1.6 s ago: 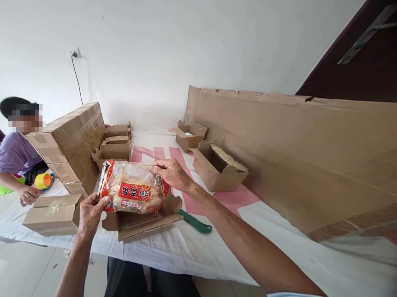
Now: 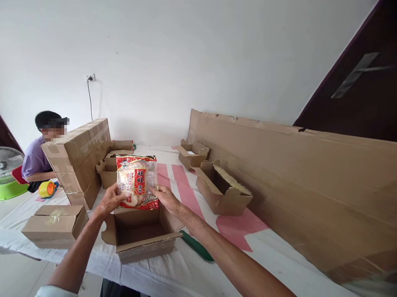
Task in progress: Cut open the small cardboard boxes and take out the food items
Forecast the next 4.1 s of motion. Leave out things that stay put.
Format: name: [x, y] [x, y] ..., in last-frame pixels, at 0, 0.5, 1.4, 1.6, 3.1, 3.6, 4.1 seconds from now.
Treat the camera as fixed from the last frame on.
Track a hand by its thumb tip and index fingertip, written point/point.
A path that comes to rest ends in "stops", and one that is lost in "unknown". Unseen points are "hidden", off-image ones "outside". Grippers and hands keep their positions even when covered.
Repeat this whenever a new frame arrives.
red and clear rice cracker bag: [136, 181] [137, 183] [135, 181] [135, 182] [135, 178] [138, 145] [133, 158]
left hand: [132, 195]/[130, 188] [133, 195]/[130, 189] [130, 193]/[128, 186] [131, 194]/[128, 188] [129, 191]/[128, 184] [128, 165]/[127, 156] [124, 170]/[124, 164]
right hand: [148, 187]/[147, 192] [148, 187]/[148, 193] [147, 186]/[145, 190] [147, 187]/[145, 191] [148, 182]/[146, 187] [154, 157]/[151, 164] [146, 167]/[156, 177]

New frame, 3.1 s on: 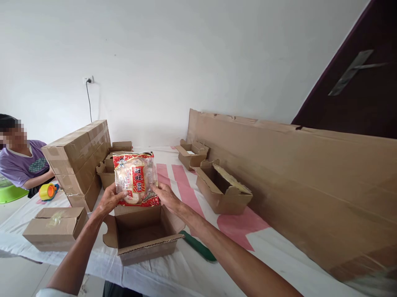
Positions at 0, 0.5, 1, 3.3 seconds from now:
red and clear rice cracker bag: [135, 179] [137, 147] [132, 160] [120, 185]
small cardboard box: [145, 235] [145, 235] [145, 235] [143, 246]
left hand: [129, 193]/[129, 185] [128, 166]/[127, 157] [124, 172]/[124, 166] [110, 181]/[115, 176]
right hand: [148, 183]/[146, 188] [153, 158]/[151, 165] [146, 168]/[156, 178] [166, 221]/[167, 229]

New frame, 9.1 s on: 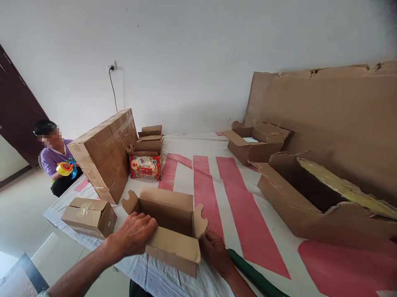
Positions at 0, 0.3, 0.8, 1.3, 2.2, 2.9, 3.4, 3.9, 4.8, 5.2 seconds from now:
small cardboard box: [166, 229] [148, 186] [140, 174] [140, 171] [141, 168] [141, 174] stops
small taped cardboard box: [89, 217] [89, 217] [89, 217] [89, 217] [89, 217] [89, 217] [95, 222] [147, 242] [151, 237] [153, 238]
left hand: [143, 238]/[152, 234] [134, 195]/[139, 195] [135, 189]/[138, 183] [134, 189]/[133, 180] [147, 179]/[144, 180] [138, 202]/[139, 194] [78, 206]/[77, 204] [123, 232]/[120, 217] [122, 230]/[125, 223] [123, 231]/[126, 229]

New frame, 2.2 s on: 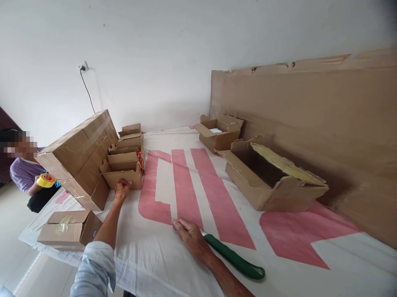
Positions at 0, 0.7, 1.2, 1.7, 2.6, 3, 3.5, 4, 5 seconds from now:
small taped cardboard box: [69, 229] [69, 229] [78, 239] [132, 250] [135, 244] [137, 245] [136, 246] [134, 246] [132, 252]
green utility knife: [234, 257] [234, 257] [234, 257] [234, 257] [234, 257] [234, 257] [234, 257] [218, 251] [185, 239]
left hand: [130, 182]/[128, 183] [122, 208]/[121, 200] [56, 225]/[55, 222] [108, 245]/[104, 228] [106, 243]/[110, 233] [107, 244]/[111, 240] [106, 248]/[111, 247] [111, 246]/[112, 238] [110, 248]/[114, 243]

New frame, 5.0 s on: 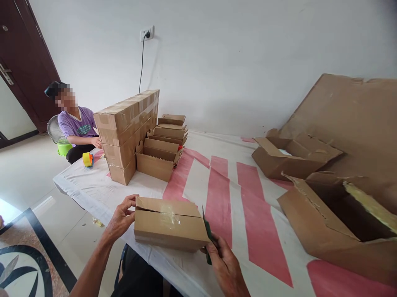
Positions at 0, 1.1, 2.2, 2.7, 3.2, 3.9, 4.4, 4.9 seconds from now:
small taped cardboard box: [170, 224] [167, 222] [166, 221] [166, 221] [166, 220] [166, 217] [168, 223] [170, 224]
green utility knife: [209, 235] [187, 207] [179, 204] [176, 201] [200, 208] [230, 245] [263, 266] [263, 266]
left hand: [143, 213]/[144, 210] [141, 213]/[142, 208] [140, 213]/[142, 208] [141, 211]/[143, 207] [141, 212]/[143, 206] [140, 220]/[140, 193] [144, 241]/[138, 187] [143, 239]/[141, 187]
right hand: [208, 238]/[202, 234] [187, 207]/[181, 211] [177, 205]/[179, 213] [175, 200]/[177, 212] [197, 205]/[206, 216] [234, 253]/[229, 242] [204, 229]/[200, 214] [211, 225]/[205, 212]

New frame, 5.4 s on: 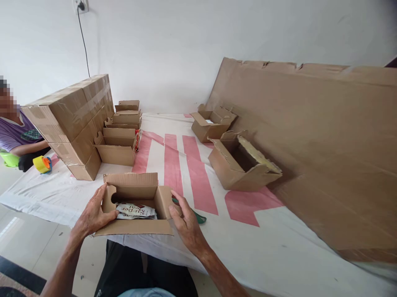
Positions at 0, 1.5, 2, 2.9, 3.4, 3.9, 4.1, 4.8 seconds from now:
small taped cardboard box: [135, 206] [133, 219] [136, 224] [134, 211] [133, 210] [133, 210] [135, 222] [136, 224]
white food packets: [135, 212] [130, 222] [129, 219] [131, 209] [134, 207] [134, 215] [134, 218] [132, 214]
left hand: [116, 210]/[108, 182] [127, 248]/[111, 211] [127, 249]/[114, 199] [115, 224]/[114, 205] unknown
right hand: [171, 205]/[170, 191] [146, 221]/[140, 211] [146, 218]/[139, 212] [145, 200]/[150, 209] [144, 202]/[145, 206] [144, 208]/[148, 215] [143, 209]/[146, 217] [144, 204]/[150, 216]

